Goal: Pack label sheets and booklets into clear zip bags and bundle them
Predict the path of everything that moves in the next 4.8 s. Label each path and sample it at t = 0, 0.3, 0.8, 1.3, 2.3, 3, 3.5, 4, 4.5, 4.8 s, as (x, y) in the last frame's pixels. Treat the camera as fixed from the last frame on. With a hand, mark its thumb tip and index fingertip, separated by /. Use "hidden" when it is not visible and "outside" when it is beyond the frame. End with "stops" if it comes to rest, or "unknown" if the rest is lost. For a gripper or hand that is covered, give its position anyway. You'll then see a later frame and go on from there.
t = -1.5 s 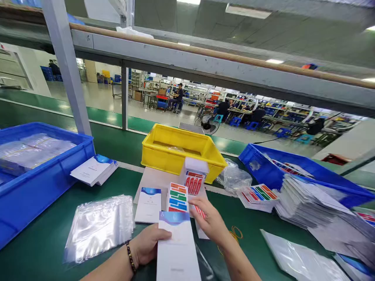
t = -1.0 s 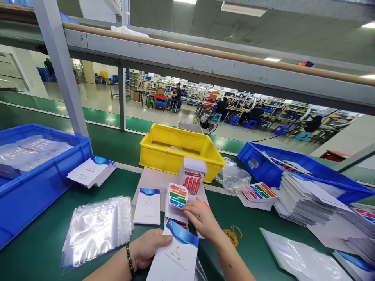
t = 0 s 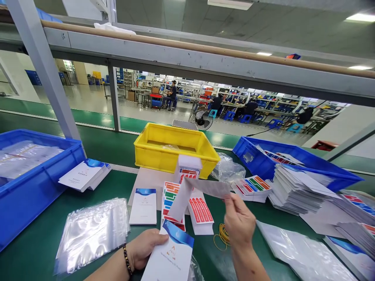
white and blue booklet: (170, 254) (170, 250) (185, 251) (188, 254) hidden hidden hidden hidden hidden hidden
multicolor label sheet: (196, 190) (203, 199) (168, 246) (169, 249) (171, 213) (194, 199) (192, 201) (189, 204) hidden hidden
red label sheet: (200, 210) (200, 210) (198, 208) (199, 209) (172, 239) (185, 219) (187, 223) (186, 229) (175, 266) (177, 272)
clear zip bag: (196, 270) (196, 270) (196, 270) (196, 270) (196, 270) (177, 270) (178, 272) (178, 271) (175, 263) (176, 265)
left hand: (172, 239)/(178, 245) (167, 219)/(179, 230) (172, 227)/(176, 228) (172, 230)/(175, 231) (175, 229)/(176, 229) (175, 243)/(175, 253) (175, 243)/(175, 250) (175, 242)/(175, 250) (173, 231)/(172, 239) (175, 234)/(172, 227)
right hand: (225, 195)/(220, 194) (228, 213)/(223, 206) (201, 209)/(197, 213) (204, 205)/(208, 212) (184, 220)/(185, 225) (198, 209)/(197, 205) (197, 213)/(196, 209) (195, 214)/(194, 212) (183, 230)/(181, 234) (183, 240)/(180, 240)

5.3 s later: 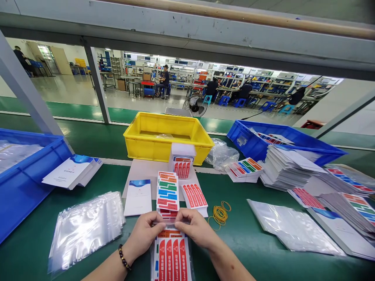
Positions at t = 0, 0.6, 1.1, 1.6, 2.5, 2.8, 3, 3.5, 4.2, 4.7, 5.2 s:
clear zip bag: hidden hidden hidden hidden (88, 231) (87, 229) (89, 229) (150, 246) (166, 236) (160, 224) (174, 242)
left hand: (170, 223)/(163, 229) (165, 220)/(158, 224) (167, 224)/(162, 230) (160, 216)/(160, 220) outside/(197, 258) (105, 227)/(102, 239) (89, 239)/(86, 249) (147, 238)/(146, 249) (170, 225)/(161, 236) unknown
right hand: (175, 225)/(177, 229) (177, 220)/(180, 225) (173, 226)/(174, 230) (175, 216)/(175, 216) (182, 208)/(180, 213) (181, 210)/(180, 216) (180, 210)/(179, 215) (159, 235)/(150, 220) (166, 228)/(173, 237) (159, 233)/(161, 226) (170, 247)/(182, 244)

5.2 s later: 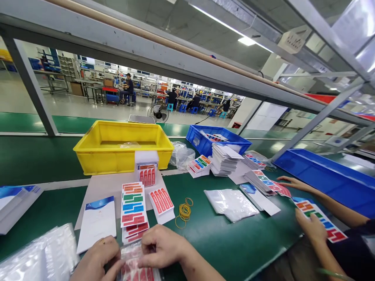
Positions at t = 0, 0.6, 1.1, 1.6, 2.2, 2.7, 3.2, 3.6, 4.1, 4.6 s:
clear zip bag: (138, 264) outside outside (138, 280) stops
white and blue booklet: (97, 222) (96, 224) (103, 224) (125, 254) (128, 260) (129, 265) (116, 234) (115, 233) hidden hidden
multicolor label sheet: (133, 204) (133, 204) (133, 204) (132, 199) (133, 202) (144, 210) (128, 254) (127, 255) (126, 250) (127, 216)
red label sheet: (162, 201) (162, 201) (162, 201) (162, 201) (162, 201) (162, 201) (158, 201) (159, 203) (164, 202) (127, 246)
left hand: (125, 256)/(118, 269) outside (80, 250)/(126, 229) (118, 251)/(131, 237) (124, 255)/(136, 246) (119, 234)/(136, 237) (127, 235)/(132, 242) (128, 236)/(129, 246) (120, 230)/(131, 235) (127, 243)/(135, 240)
right hand: (136, 271)/(149, 261) (98, 256)/(88, 230) (117, 224)/(105, 228) (139, 190)/(141, 186) (138, 190)/(140, 188) (149, 191)/(152, 197) (156, 203)/(162, 197) (158, 203)/(164, 207) (167, 193)/(169, 200) (138, 224)/(144, 226)

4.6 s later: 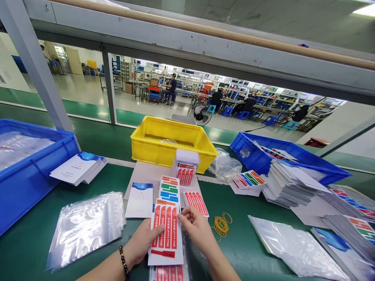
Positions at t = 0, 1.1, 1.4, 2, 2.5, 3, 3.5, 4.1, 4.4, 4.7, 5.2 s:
clear zip bag: (171, 272) (172, 270) (172, 271) (171, 272) (168, 262) (170, 264) (171, 268) (174, 269) (174, 269) (174, 269) hidden
multicolor label sheet: (166, 203) (181, 194) (182, 194) (172, 204) hidden hidden hidden hidden hidden hidden hidden
red label sheet: (165, 228) (176, 216) (178, 216) (171, 228) (167, 266) (169, 268) (171, 272) (174, 273) (174, 273) (174, 273) hidden
clear zip bag: hidden hidden hidden hidden hidden hidden hidden (89, 225) (94, 222) (119, 243) (168, 254)
left hand: (168, 225)/(172, 226) (169, 236)/(170, 240) (168, 238)/(170, 243) (167, 230)/(165, 237) (169, 229)/(165, 225) (168, 230)/(162, 236) (170, 235)/(166, 237) (125, 211)/(122, 224) (99, 225)/(91, 234) (125, 222)/(119, 238) (167, 220)/(161, 234)
right hand: (176, 214)/(179, 218) (187, 206)/(188, 205) (188, 205)/(189, 205) (178, 216)/(176, 202) (177, 234)/(170, 224) (173, 232)/(174, 237) (171, 235)/(172, 240) (183, 214)/(181, 217) (181, 216)/(180, 223) (167, 229)/(162, 235) (166, 235)/(159, 219)

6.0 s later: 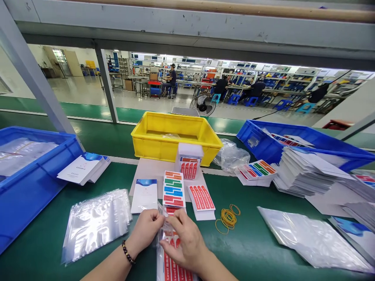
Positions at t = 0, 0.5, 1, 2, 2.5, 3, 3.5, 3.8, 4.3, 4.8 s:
clear zip bag: (173, 248) (174, 252) (174, 256) (192, 254) stops
white and blue booklet: (145, 195) (145, 195) (142, 196) (168, 234) (169, 238) (168, 238) (168, 242) (158, 210) (155, 207) (155, 205)
multicolor label sheet: (174, 189) (174, 189) (174, 189) (172, 186) (173, 188) (172, 189) (181, 211) (172, 234) (170, 231) (168, 230)
left hand: (166, 215)/(157, 226) (166, 231)/(163, 238) (168, 262)/(163, 266) (165, 233)/(176, 223) (170, 238)/(179, 229) (169, 239)/(178, 230) (160, 206)/(176, 216) (168, 215)/(174, 221) (170, 218)/(172, 214) (168, 213)/(173, 213)
right hand: (167, 234)/(165, 222) (180, 239)/(186, 252) (149, 216)/(141, 196) (179, 180)/(179, 173) (178, 183)/(180, 176) (178, 181)/(182, 177) (187, 191)/(186, 195) (194, 192)/(195, 197) (197, 198)/(204, 202) (214, 190)/(214, 198)

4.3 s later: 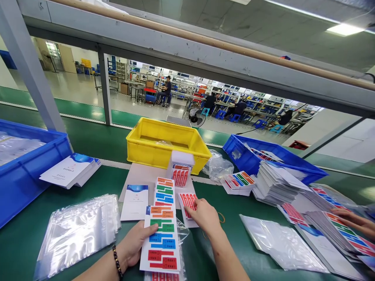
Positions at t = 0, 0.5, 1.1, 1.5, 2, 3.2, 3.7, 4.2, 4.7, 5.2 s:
clear zip bag: (183, 254) (183, 254) (183, 254) (167, 267) (167, 266) (164, 263) (166, 263) (165, 267) (166, 259) (166, 259)
multicolor label sheet: (162, 238) (159, 237) (160, 262) (167, 230) (163, 219) hidden hidden hidden hidden hidden
red label sheet: (188, 205) (195, 205) (162, 232) (177, 212) (176, 207) (164, 269) (166, 269) (165, 271) (166, 265) (166, 265)
left hand: (162, 224)/(164, 220) (160, 219)/(165, 220) (166, 230)/(169, 227) (165, 241)/(166, 244) (167, 250)/(167, 260) (165, 231)/(161, 238) (166, 231)/(159, 236) (165, 236)/(160, 241) (144, 220)/(147, 227) (88, 233)/(83, 243)
right hand: (187, 205)/(193, 210) (204, 197)/(203, 205) (172, 217)/(177, 223) (188, 205)/(188, 204) (190, 203)/(189, 200) (170, 238)/(170, 241) (171, 235)/(169, 236) (164, 235)/(165, 243) (175, 217)/(175, 221) (175, 219)/(174, 227)

